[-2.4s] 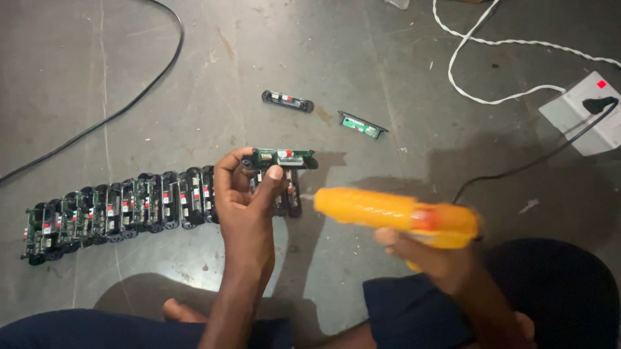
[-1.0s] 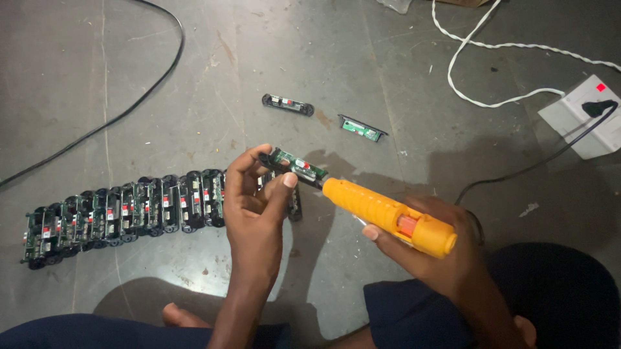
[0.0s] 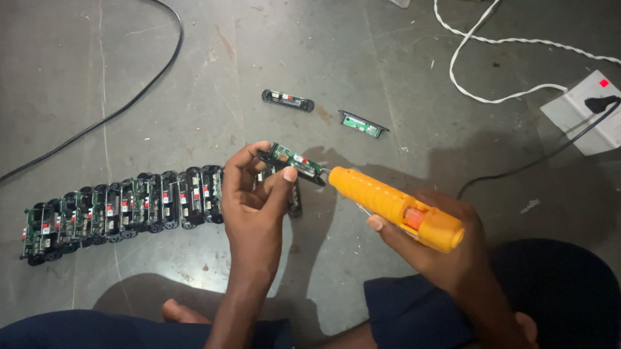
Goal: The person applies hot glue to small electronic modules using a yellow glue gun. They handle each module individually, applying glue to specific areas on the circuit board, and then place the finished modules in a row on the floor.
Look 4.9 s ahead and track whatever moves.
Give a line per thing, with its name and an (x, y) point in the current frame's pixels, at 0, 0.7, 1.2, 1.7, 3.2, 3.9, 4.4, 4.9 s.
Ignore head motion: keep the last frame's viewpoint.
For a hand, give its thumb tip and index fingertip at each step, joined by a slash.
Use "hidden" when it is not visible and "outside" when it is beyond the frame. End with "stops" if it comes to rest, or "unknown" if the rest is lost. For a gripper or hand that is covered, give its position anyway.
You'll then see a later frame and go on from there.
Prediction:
yellow hot glue gun: (396, 208) (401, 206) (511, 163) (418, 192) (397, 208) (403, 205) (397, 209) (405, 205)
black module with green circuit board: (293, 163) (296, 163) (284, 162) (306, 176) (326, 185) stops
left hand: (290, 172)/(265, 145) (291, 175)/(269, 148) (279, 170)/(255, 142) (303, 181)/(286, 143) (326, 192)/(309, 151) stops
right hand: (375, 227)/(396, 219) (379, 222)/(403, 218) (477, 182)/(466, 173) (395, 212)/(404, 203) (376, 225)/(385, 208) (379, 224)/(388, 208) (376, 228)/(389, 212) (380, 223)/(389, 207)

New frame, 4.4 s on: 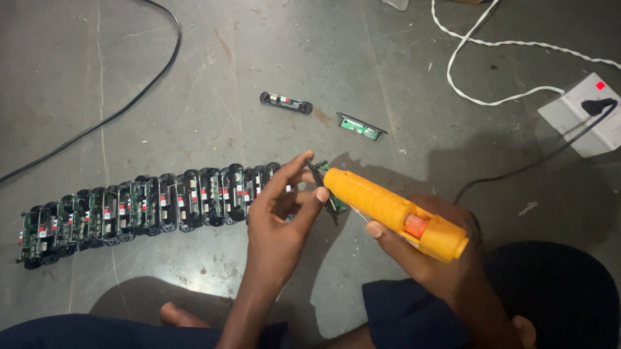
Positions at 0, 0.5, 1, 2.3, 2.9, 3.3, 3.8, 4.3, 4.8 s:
yellow hot glue gun: (396, 212) (403, 208) (468, 173) (405, 209) (401, 214) (394, 217) (403, 214) (434, 192) (407, 209)
black module with green circuit board: (326, 190) (326, 190) (323, 186) (323, 186) (319, 184) (319, 183) (319, 185) (321, 186) (304, 181)
left hand: (324, 194)/(309, 155) (321, 194)/(308, 155) (317, 190)/(308, 154) (320, 192)/(310, 156) (315, 188)/(306, 155) (317, 190)/(308, 157) (316, 189)/(306, 159) (317, 190)/(309, 157) (305, 189)/(300, 153)
right hand: (374, 231)/(387, 215) (379, 226)/(387, 211) (433, 180)/(442, 184) (382, 229)/(391, 214) (378, 234)/(393, 221) (374, 238)/(387, 227) (379, 234)/(391, 218) (404, 207)/(409, 198) (389, 231)/(394, 213)

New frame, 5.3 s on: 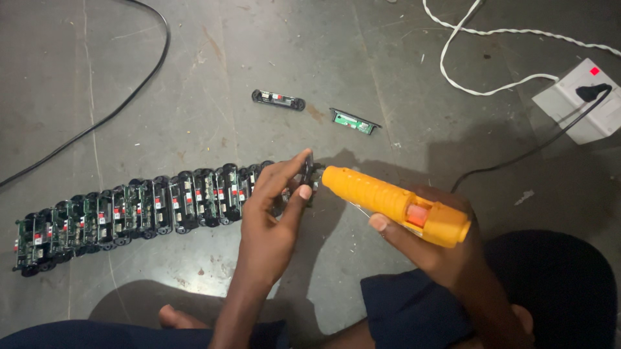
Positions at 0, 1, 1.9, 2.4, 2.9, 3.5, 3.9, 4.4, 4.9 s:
yellow hot glue gun: (397, 204) (409, 191) (400, 206) (405, 195) (402, 198) (385, 211) stops
black module with green circuit board: (310, 177) (306, 182) (294, 167) (293, 176) (294, 179) (298, 177) (300, 177) (297, 177) (295, 175)
left hand: (310, 191)/(310, 151) (304, 183)/(299, 149) (288, 181)/(271, 156) (280, 175)/(283, 155) (284, 175)/(287, 167) (290, 178)/(288, 158) (294, 179)/(292, 159) (289, 179)/(288, 156) (286, 176)/(286, 154)
right hand: (377, 224)/(384, 210) (386, 210)/(398, 202) (376, 229)/(391, 215) (383, 212)/(396, 202) (380, 219)/(397, 210) (368, 233)/(375, 219) stops

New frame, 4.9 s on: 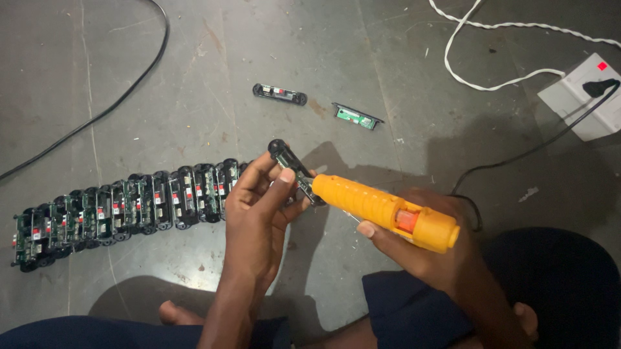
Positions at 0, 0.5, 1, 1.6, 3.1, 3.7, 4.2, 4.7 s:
yellow hot glue gun: (386, 210) (384, 211) (383, 212) (382, 213) (471, 170) (420, 194) (401, 204) (398, 207)
black module with green circuit board: (296, 172) (293, 170) (287, 169) (282, 166) (274, 166) (299, 167) (313, 173) (314, 174)
left hand: (287, 173)/(287, 150) (285, 173)/(283, 150) (278, 171)/(278, 148) (273, 168)/(271, 146) (258, 166)/(246, 131) (290, 173)/(266, 135) (314, 187)/(292, 142) (314, 187)/(296, 141)
right hand: (366, 234)/(375, 220) (366, 235)/(379, 224) (365, 237)/(379, 226) (364, 237)/(377, 226) (473, 171)/(434, 188) (399, 215)/(393, 209) (380, 227)/(385, 211) (377, 231)/(382, 211)

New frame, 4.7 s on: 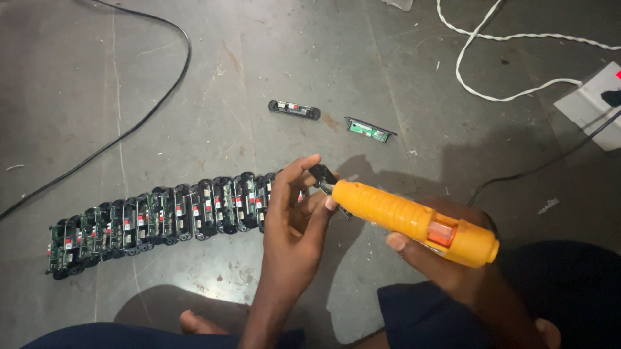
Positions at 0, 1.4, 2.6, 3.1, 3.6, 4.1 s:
yellow hot glue gun: (415, 221) (413, 221) (444, 200) (415, 213) (414, 214) (411, 222)
black module with green circuit board: (331, 189) (325, 184) (305, 176) (292, 173) stops
left hand: (332, 202)/(313, 158) (325, 198)/(305, 155) (296, 182)/(276, 152) (284, 182)/(260, 152) stops
right hand: (394, 245)/(399, 225) (390, 245)/(397, 229) (426, 222)/(421, 223) (397, 244)/(404, 221) (393, 240)/(398, 221) (392, 245)/(395, 222)

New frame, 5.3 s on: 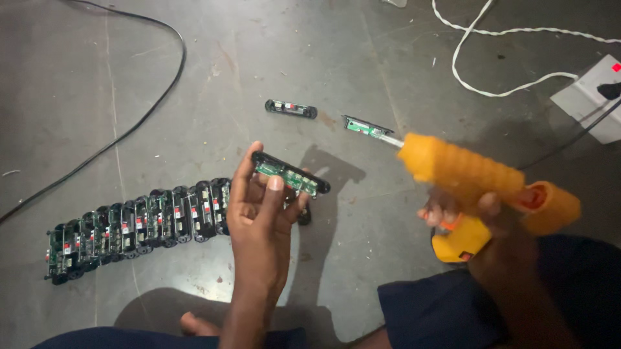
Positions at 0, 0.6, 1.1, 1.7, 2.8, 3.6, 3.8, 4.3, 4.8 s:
yellow hot glue gun: (487, 184) (469, 170) (473, 171) (476, 161) (409, 201) (403, 215) stops
black module with green circuit board: (290, 174) (305, 191) (327, 200) (332, 199) (332, 199) hidden hidden hidden hidden
black module with green circuit board: (367, 128) (367, 128) (367, 128) (372, 128) (319, 192) (323, 190) stops
left hand: (279, 179)/(257, 143) (301, 190)/(282, 157) (314, 201)/(310, 170) (342, 144)/(358, 112) (317, 197)/(297, 154) (332, 203)/(310, 164) (331, 203)/(310, 162) (332, 205)/(314, 164) (333, 206)/(315, 165)
right hand: (488, 195)/(451, 211) (463, 175)/(439, 177) (464, 171)/(444, 174) (456, 170)/(448, 162) (390, 221)/(388, 216) (385, 236)/(389, 224) (386, 236)/(389, 223) (384, 239)/(388, 224) (379, 238)/(384, 223)

